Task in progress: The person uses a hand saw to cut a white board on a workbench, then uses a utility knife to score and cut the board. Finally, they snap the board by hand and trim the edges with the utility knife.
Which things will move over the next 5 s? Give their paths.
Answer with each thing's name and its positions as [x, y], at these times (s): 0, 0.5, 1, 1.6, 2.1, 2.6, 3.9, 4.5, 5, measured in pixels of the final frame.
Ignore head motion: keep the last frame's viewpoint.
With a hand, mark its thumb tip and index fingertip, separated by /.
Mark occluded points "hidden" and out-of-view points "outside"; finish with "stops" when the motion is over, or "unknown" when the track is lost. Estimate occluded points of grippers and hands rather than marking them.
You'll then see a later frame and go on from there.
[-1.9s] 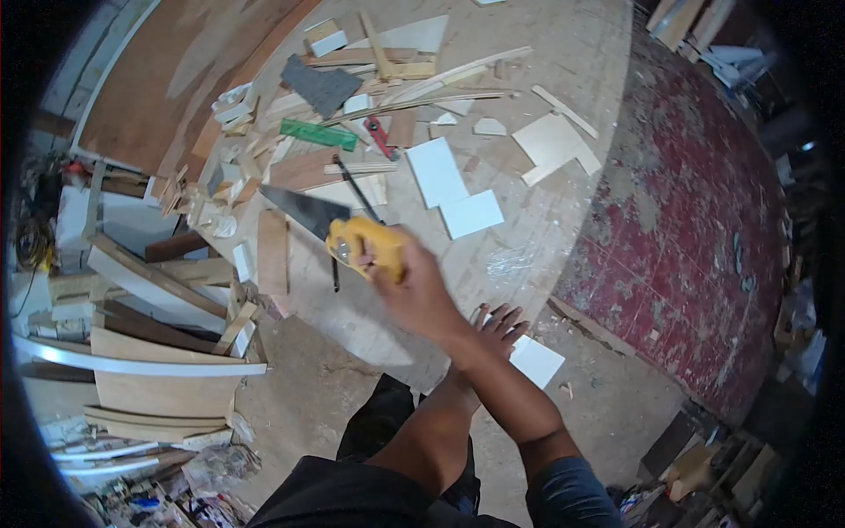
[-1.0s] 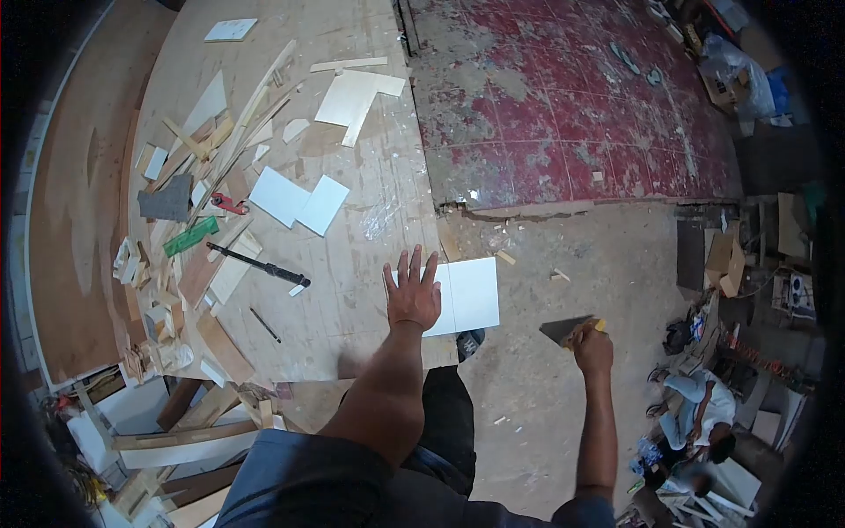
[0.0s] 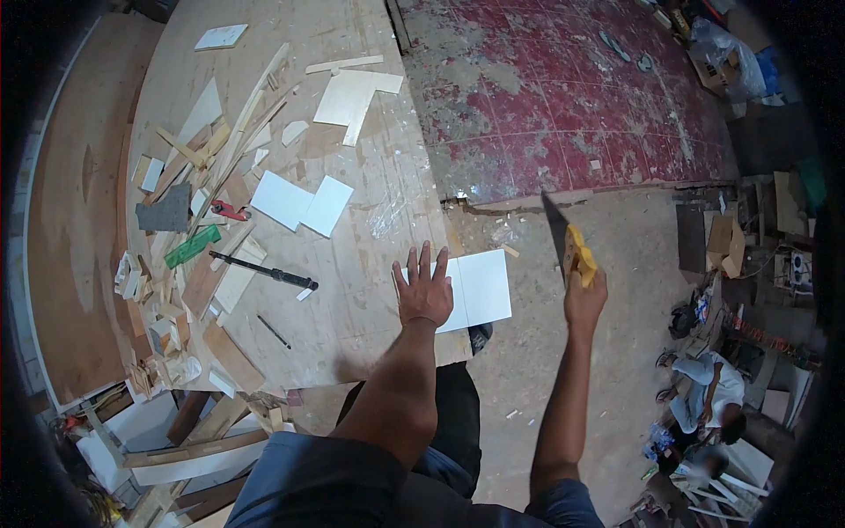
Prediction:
hand saw with yellow handle: [568, 242] [505, 246] [468, 295] [465, 316] [467, 324] [469, 334] [465, 281] [477, 333] [472, 334]
right hand: [570, 276]/[572, 270] [526, 307]/[519, 314] [464, 340]/[469, 347] [462, 371]/[467, 376] [457, 385]/[469, 387] [465, 396]/[475, 406] [462, 328]/[465, 338] [475, 392]/[481, 407] [471, 392]/[476, 406]

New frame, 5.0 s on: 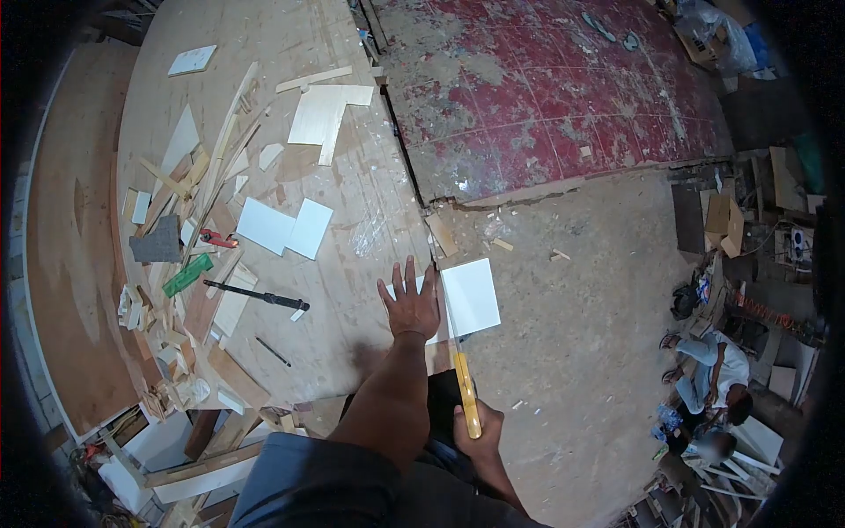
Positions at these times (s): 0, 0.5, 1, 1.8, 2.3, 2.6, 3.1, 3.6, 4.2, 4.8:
hand saw with yellow handle: [457, 350] [460, 351] [464, 341] [465, 356] [465, 349] [467, 351] [467, 354] [462, 357] [450, 323] [457, 340]
right hand: [458, 406]/[464, 419] [463, 408]/[470, 413] [467, 400]/[475, 411] [468, 415]/[476, 424] [466, 408]/[474, 414] [470, 411]/[477, 419] [468, 417]/[477, 425] [463, 422]/[473, 422] [454, 376]/[461, 382] [462, 399]/[470, 407]

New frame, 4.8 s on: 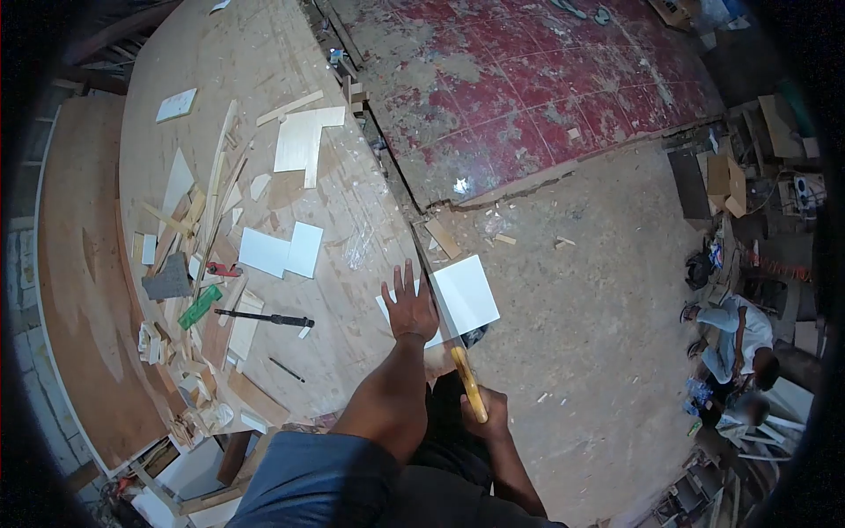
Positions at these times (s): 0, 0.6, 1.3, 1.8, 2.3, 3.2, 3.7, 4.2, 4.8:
hand saw with yellow handle: [453, 338] [453, 336] [448, 332] [447, 323] [441, 327] [439, 333] [427, 304] [427, 294] [444, 328]
right hand: [464, 396]/[473, 404] [459, 391]/[468, 395] [453, 387]/[463, 395] [451, 380]/[458, 389] [448, 383]/[457, 393] [442, 385]/[451, 399] [429, 360]/[435, 360] [429, 348]/[437, 353] [447, 382]/[452, 390]

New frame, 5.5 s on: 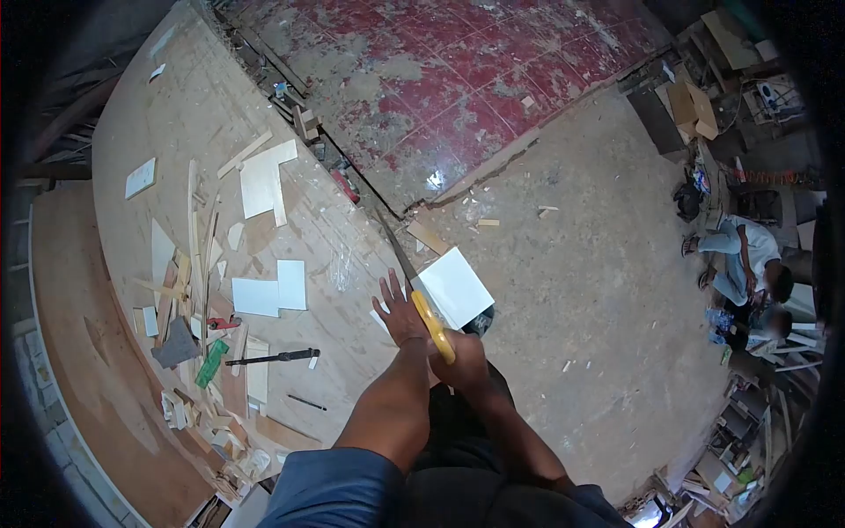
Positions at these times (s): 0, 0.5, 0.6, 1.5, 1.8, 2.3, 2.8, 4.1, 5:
hand saw with yellow handle: [413, 290] [427, 305] [443, 327] [441, 325] [441, 329] [421, 299] [437, 322] [433, 313] [415, 281]
left hand: [418, 302]/[403, 279] [419, 303]/[405, 279] [421, 302]/[405, 276] [421, 299]/[404, 273] [412, 288]/[388, 267] [402, 287]/[380, 269] [405, 285]/[380, 267] stops
right hand: [430, 344]/[436, 344] [446, 356]/[454, 362] [461, 384]/[470, 390] [457, 376]/[465, 379] [460, 382]/[466, 381] [435, 352]/[445, 357] [455, 380]/[463, 383] [443, 367]/[453, 367] [428, 343]/[435, 341]

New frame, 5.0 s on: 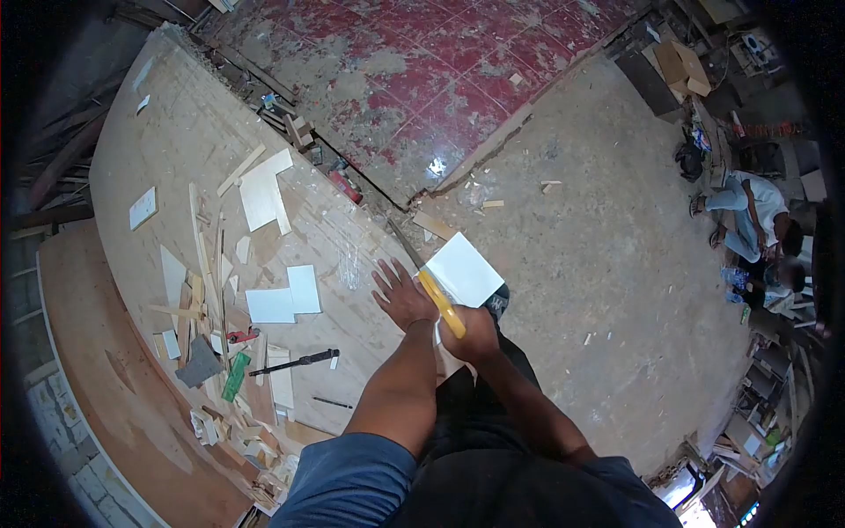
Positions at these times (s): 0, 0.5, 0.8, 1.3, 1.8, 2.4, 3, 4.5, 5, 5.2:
hand saw with yellow handle: [421, 271] [422, 272] [445, 298] [426, 276] [430, 276] [443, 302] [439, 296] [418, 267] [421, 273] [456, 321]
right hand: [440, 330]/[448, 328] [442, 323]/[453, 319] [464, 346]/[474, 350] [449, 325]/[458, 329] [451, 322]/[462, 329] [461, 356]/[469, 353] [462, 346]/[472, 351] [437, 319]/[446, 318] [442, 321]/[453, 325] [472, 374]/[483, 376]

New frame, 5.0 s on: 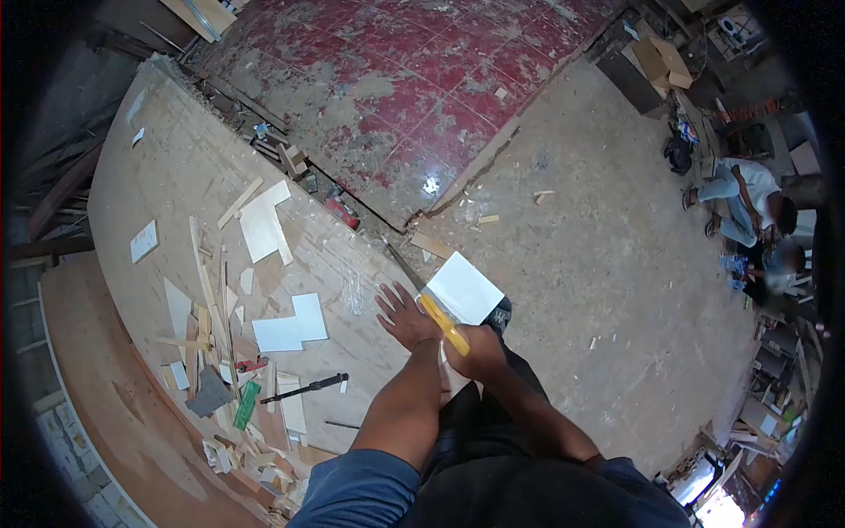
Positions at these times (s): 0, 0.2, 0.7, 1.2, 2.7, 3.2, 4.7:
hand saw with yellow handle: [422, 294] [459, 338] [446, 332] [443, 320] [424, 298] [424, 300] [450, 336]
right hand: [446, 340]/[457, 342] [478, 388]/[489, 389] [466, 385]/[479, 383] [464, 366]/[475, 373] [441, 334]/[452, 337] [445, 337]/[458, 345] [467, 384]/[479, 386]

